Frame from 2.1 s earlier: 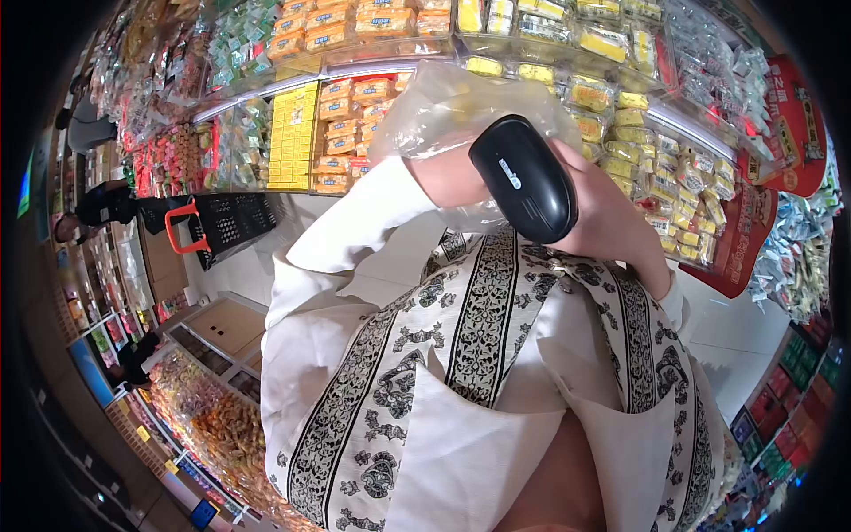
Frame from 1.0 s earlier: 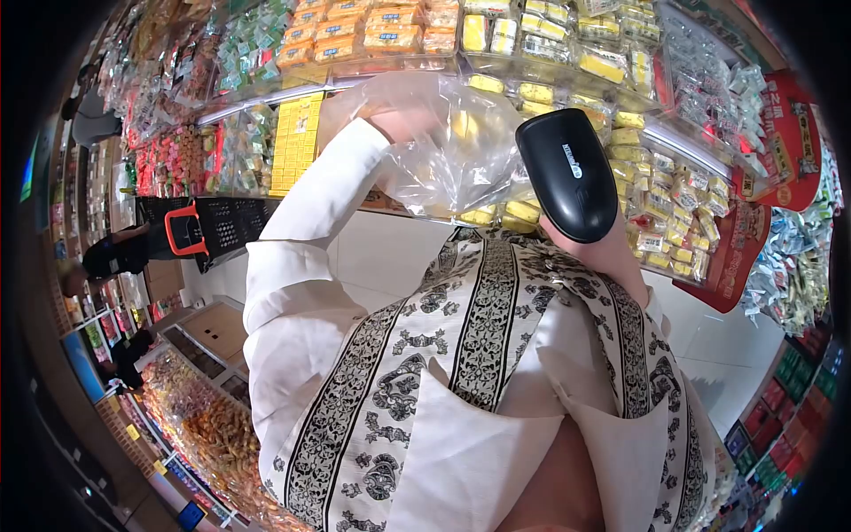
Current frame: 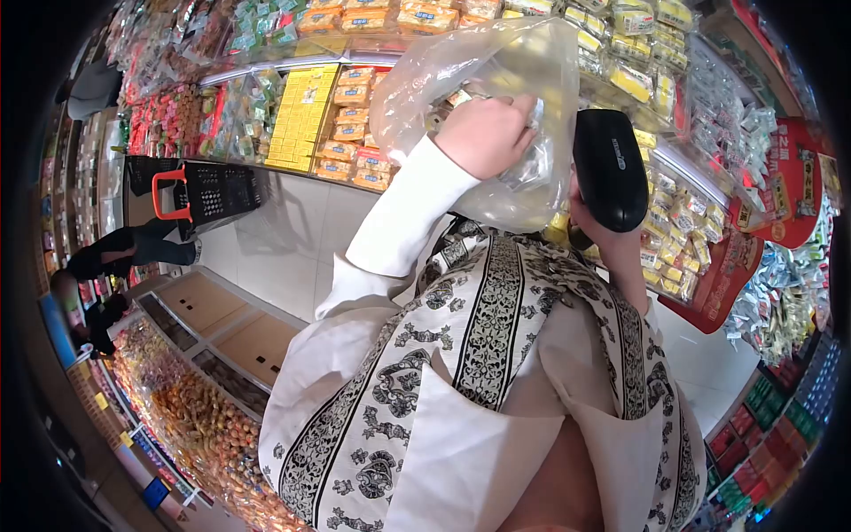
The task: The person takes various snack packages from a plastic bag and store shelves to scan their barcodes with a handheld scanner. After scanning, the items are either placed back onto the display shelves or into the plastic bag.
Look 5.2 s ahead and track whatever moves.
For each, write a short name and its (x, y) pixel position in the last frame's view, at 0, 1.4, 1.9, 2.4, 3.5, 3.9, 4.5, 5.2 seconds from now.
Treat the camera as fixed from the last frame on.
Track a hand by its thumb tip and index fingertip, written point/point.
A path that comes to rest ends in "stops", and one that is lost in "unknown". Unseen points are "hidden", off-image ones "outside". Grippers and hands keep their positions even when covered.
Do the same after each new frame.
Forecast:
black handheld barcode scanner: (610, 170) (639, 173) (670, 173) (665, 167) (658, 168) (671, 192) (652, 172) (648, 183)
white snack packet with green lettering: hidden (518, 89) (594, 180) (603, 178) (604, 182) (591, 165) (595, 184) (581, 203)
white snack packet with green lettering: hidden (470, 118) (560, 162) (525, 167) (557, 185) (540, 171) (548, 216) hidden
left hand: (526, 135)/(509, 114) (471, 75)/(532, 59) (569, 144)/(608, 166) (532, 129)/(559, 141) (584, 195)/(593, 150) (560, 169)/(574, 127) (580, 164)/(592, 159) (580, 200)/(586, 182)
right hand: (566, 208)/(579, 176) (602, 211)/(610, 163) (638, 206)/(647, 169) (630, 192)/(635, 180) (633, 192)/(637, 161) (639, 221)/(650, 167) (616, 192)/(622, 176) (610, 211)/(613, 190)

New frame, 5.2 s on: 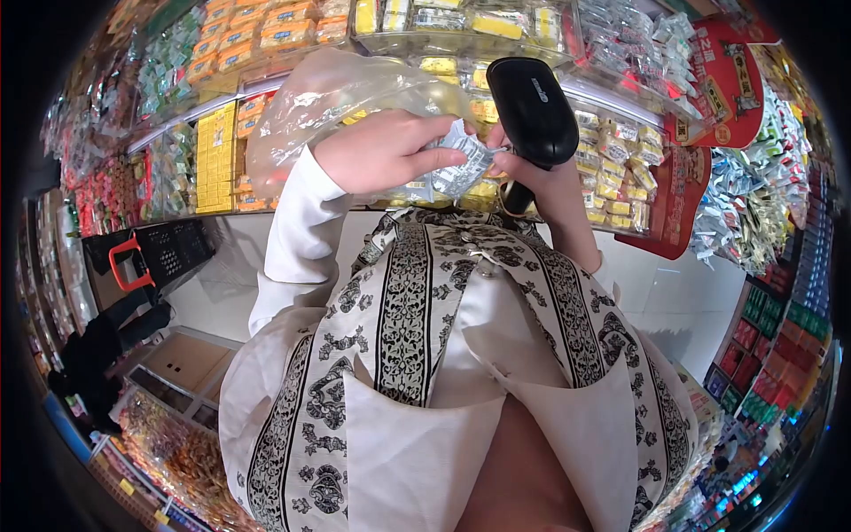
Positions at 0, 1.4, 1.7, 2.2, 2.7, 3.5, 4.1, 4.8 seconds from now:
black handheld barcode scanner: (532, 114) (587, 120) (583, 120) (577, 107) (547, 107) (541, 110) (527, 178) (633, 130)
white snack packet with green lettering: (461, 160) (482, 131) (480, 131) (473, 135) (472, 136) (464, 158) (446, 134) (587, 131)
white snack packet with green lettering: hidden hidden hidden hidden hidden (402, 145) (472, 139) (563, 140)
left hand: (455, 156)/(464, 136) (479, 154)/(461, 122) (470, 153)/(462, 128) (465, 154)/(454, 130) (461, 152)/(458, 130) (477, 150)/(458, 143) (469, 115)/(422, 108) (556, 141)/(595, 170)
right hand: (496, 157)/(495, 135) (534, 143)/(541, 128) (527, 140)/(535, 125) (520, 135)/(529, 119) (506, 144)/(513, 123) (502, 156)/(504, 129) (528, 238)/(520, 191) (617, 144)/(610, 125)

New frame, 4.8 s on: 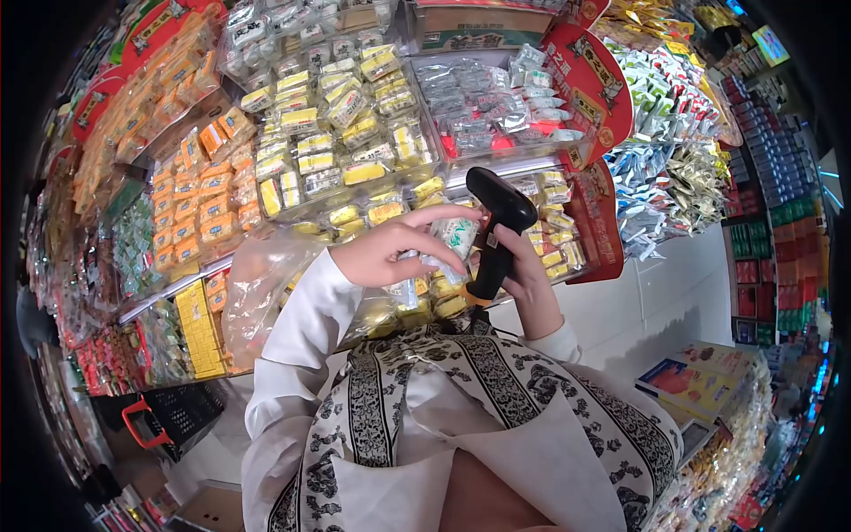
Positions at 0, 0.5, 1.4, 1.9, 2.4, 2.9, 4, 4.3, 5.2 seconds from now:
black handheld barcode scanner: (500, 206) (547, 201) (604, 229) (602, 217) (542, 214) (541, 239) (569, 192) (583, 179) (615, 193)
white snack packet with green lettering: (455, 235) (491, 213) (559, 118) (565, 119) (565, 119) (565, 119) (565, 119) (565, 119) hidden
white snack packet with green lettering: (428, 261) hidden hidden (534, 115) (484, 225) (474, 276) (521, 142) (529, 138) (568, 115)
left hand: (426, 262)/(462, 272) (473, 216)/(478, 201) (561, 124)/(549, 116) (562, 90)/(556, 81) (472, 210)/(454, 156) (459, 242)/(460, 254) (492, 141)/(496, 141) (503, 139)/(503, 136) (567, 118)/(556, 107)
right hand: (488, 229)/(482, 212) (518, 212)/(526, 198) (583, 232)/(587, 219) (574, 227)/(576, 207) (500, 225)/(512, 207) (509, 262)/(511, 232) (563, 240)/(556, 219) (582, 227)/(573, 205) (616, 231)/(608, 216)

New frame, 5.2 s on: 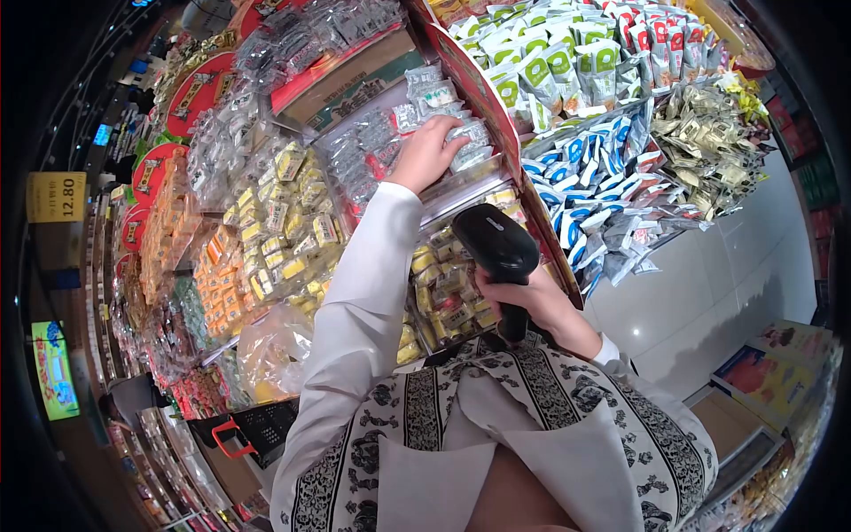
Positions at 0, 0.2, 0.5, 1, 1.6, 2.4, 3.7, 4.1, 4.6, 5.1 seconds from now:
black handheld barcode scanner: (495, 243) (492, 242) (499, 246) (378, 316) (279, 349) (262, 388) (274, 384) (284, 382) (286, 377) (286, 369)
clear plastic bag of snacks: (277, 350) (277, 350) (277, 350) (271, 371) (263, 390) (267, 384) (275, 379) (288, 378) (292, 375) (296, 363)
left hand: (469, 143)/(459, 132) (468, 142)/(458, 130) (446, 153)/(438, 131) (277, 373)/(273, 364) (314, 403)/(313, 392) (301, 359)/(294, 341) (305, 376)/(298, 363) (308, 394)/(306, 377) (305, 374)/(301, 360) (301, 345)/(302, 330)
right hand: (491, 295)/(484, 275) (487, 296)/(481, 276) (493, 296)/(486, 277) (382, 360)/(374, 331) (291, 371)/(289, 360) (278, 414)/(275, 385) (293, 415)/(282, 385) (304, 413)/(290, 391) (308, 408)/(292, 387) (308, 400)/(287, 370)

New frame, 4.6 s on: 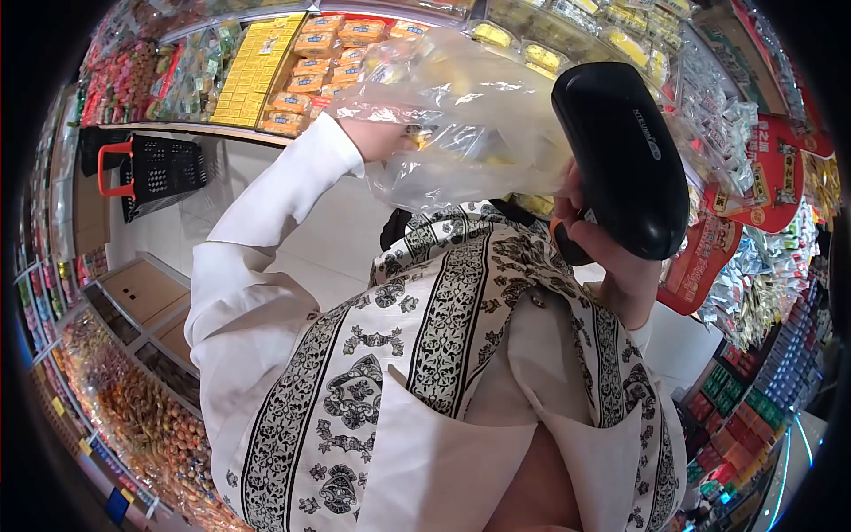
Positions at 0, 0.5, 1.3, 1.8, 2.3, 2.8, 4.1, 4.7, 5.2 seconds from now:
black handheld barcode scanner: (621, 160) (634, 152) (642, 135) (669, 174) (710, 262) (725, 286) (723, 253) (722, 255) (716, 284)
clear plastic bag of snacks: (456, 122) (479, 114) (485, 111) (480, 103) (523, 123) stops
yellow cake in clear wrapper: hidden hidden (469, 109) (584, 170) (677, 247) (680, 233) (709, 255) (707, 255) (693, 243)
white snack packet with black calligraphy: hidden hidden (417, 105) (521, 188) (649, 248) (652, 241) (682, 265) (677, 267) (671, 243)
left hand: (412, 134)/(425, 109) (452, 93)/(507, 84) (441, 92)/(495, 78) (554, 189)/(582, 114) (667, 261)/(683, 212) (671, 223)/(675, 220) (700, 265)/(701, 224) (700, 262)/(701, 227) (688, 241)/(676, 227)
right hand: (569, 235)/(564, 168) (582, 222)/(585, 136) (595, 195)/(594, 136) (614, 199)/(629, 155) (665, 268)/(686, 241) (702, 312)/(708, 271) (714, 267)/(708, 245) (708, 266)/(707, 244) (698, 316)/(700, 290)

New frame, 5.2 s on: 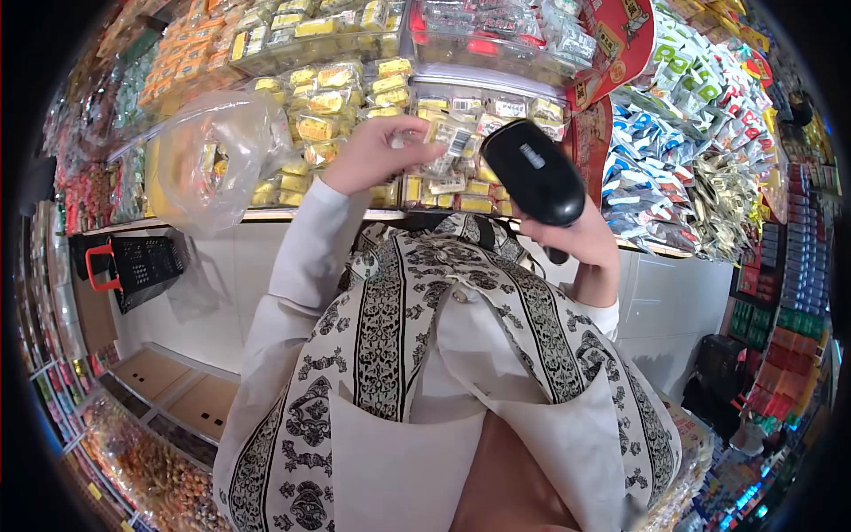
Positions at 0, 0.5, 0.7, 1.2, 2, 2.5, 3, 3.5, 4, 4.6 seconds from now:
black handheld barcode scanner: (533, 172) (563, 176) (587, 181) (572, 173) (566, 176) (559, 173) (552, 170) (539, 178) (544, 164) (545, 182)
yellow cake in clear wrapper: (452, 142) (454, 141) (468, 138) (461, 108) (467, 110) (466, 109) stops
white snack packet with black calligraphy: (423, 160) hidden hidden hidden hidden hidden (467, 154) (480, 163) (469, 145) (464, 142)
left hand: (438, 144)/(431, 141) (446, 162)/(444, 137) (457, 145)/(464, 124) (449, 113)/(454, 105) (443, 118)/(448, 111) (454, 118)/(450, 95) (454, 139)/(466, 106) (469, 140)/(479, 114) (487, 163)/(477, 114) (476, 169)/(466, 122)
right hand: (522, 227)/(513, 193) (539, 212)/(541, 198) (562, 204)/(562, 193) (547, 198)/(547, 184) (541, 198)/(543, 193) unknown

